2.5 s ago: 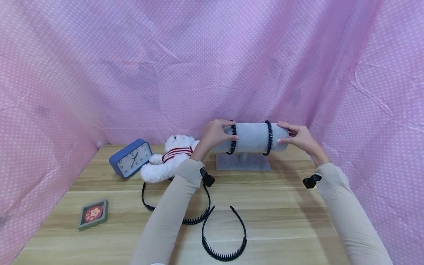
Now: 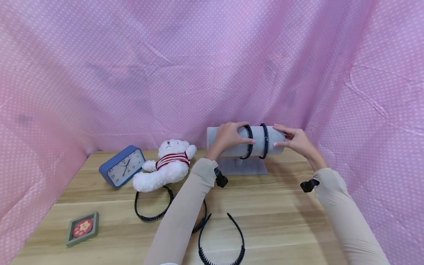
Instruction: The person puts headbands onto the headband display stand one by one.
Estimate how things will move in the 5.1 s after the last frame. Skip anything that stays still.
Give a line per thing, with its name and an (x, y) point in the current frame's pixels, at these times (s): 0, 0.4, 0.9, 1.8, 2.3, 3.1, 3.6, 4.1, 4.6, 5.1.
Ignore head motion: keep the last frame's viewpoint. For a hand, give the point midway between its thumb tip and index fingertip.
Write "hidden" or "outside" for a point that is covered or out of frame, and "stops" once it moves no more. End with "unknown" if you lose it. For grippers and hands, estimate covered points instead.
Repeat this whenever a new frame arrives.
black toothed headband: (250, 139) (253, 139) (257, 140) (261, 140) stops
black toothed headband: (239, 260) (239, 260) (239, 260) (239, 260) (239, 260) (239, 260) (239, 260) outside outside outside
left hand: (251, 133) (253, 132) (259, 134) (262, 135) (261, 134) (232, 183) (203, 233) (207, 241) (209, 247) (217, 241)

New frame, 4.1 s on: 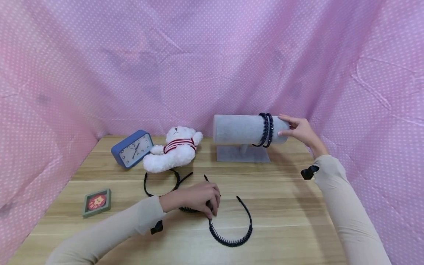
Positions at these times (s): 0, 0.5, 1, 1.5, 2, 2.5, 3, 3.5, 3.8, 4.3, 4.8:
black toothed headband: (231, 243) (237, 240) (243, 226) (243, 202) (239, 186) (232, 172) (229, 157) (220, 144) (213, 143) (209, 134) (212, 120)
left hand: (213, 220) (215, 226) (222, 221) (228, 205) (222, 190) (217, 173) (212, 164) (205, 155) (198, 151) (197, 140) (204, 127)

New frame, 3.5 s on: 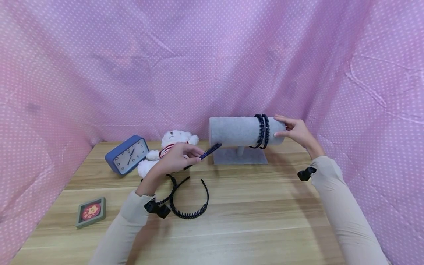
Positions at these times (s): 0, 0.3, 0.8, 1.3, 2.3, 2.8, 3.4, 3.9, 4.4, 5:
black toothed headband: (211, 150) (202, 149) (200, 139) (203, 125) (215, 129) stops
left hand: (200, 159) (192, 156) (190, 145) (198, 131) (212, 139) (212, 140) (210, 134) (209, 124) (215, 121) (215, 122)

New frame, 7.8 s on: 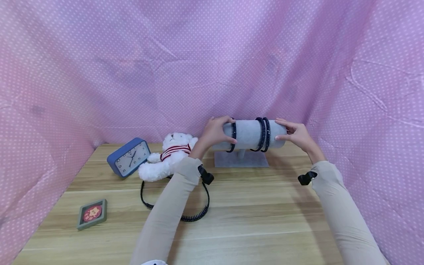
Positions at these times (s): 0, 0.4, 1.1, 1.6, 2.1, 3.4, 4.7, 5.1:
black toothed headband: (234, 134) (237, 134) (242, 134) (245, 134) (248, 133) (257, 133) stops
left hand: (235, 132) (238, 131) (243, 131) (247, 131) (250, 131) (259, 130) (254, 132) (241, 147)

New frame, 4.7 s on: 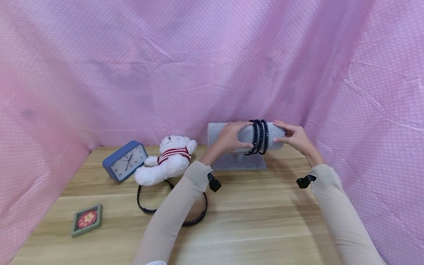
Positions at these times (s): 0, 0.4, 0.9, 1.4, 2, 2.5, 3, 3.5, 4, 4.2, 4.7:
black toothed headband: (191, 222) (191, 222) (191, 222) (191, 222) (193, 218) (204, 208) (215, 206) (223, 199) (220, 180) (217, 175) (208, 165)
black toothed headband: (150, 211) (150, 211) (150, 211) (150, 211) (150, 211) (143, 201) (152, 200) (157, 200) (175, 212) stops
left hand: (252, 135) (238, 150) (215, 189) (195, 213) (191, 219) (203, 212) (212, 210) (219, 202) (217, 184) (215, 179) (204, 164)

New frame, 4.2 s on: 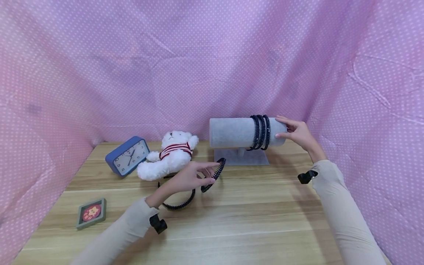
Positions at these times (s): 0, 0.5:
black toothed headband: (217, 172) (208, 161)
left hand: (216, 175) (206, 160)

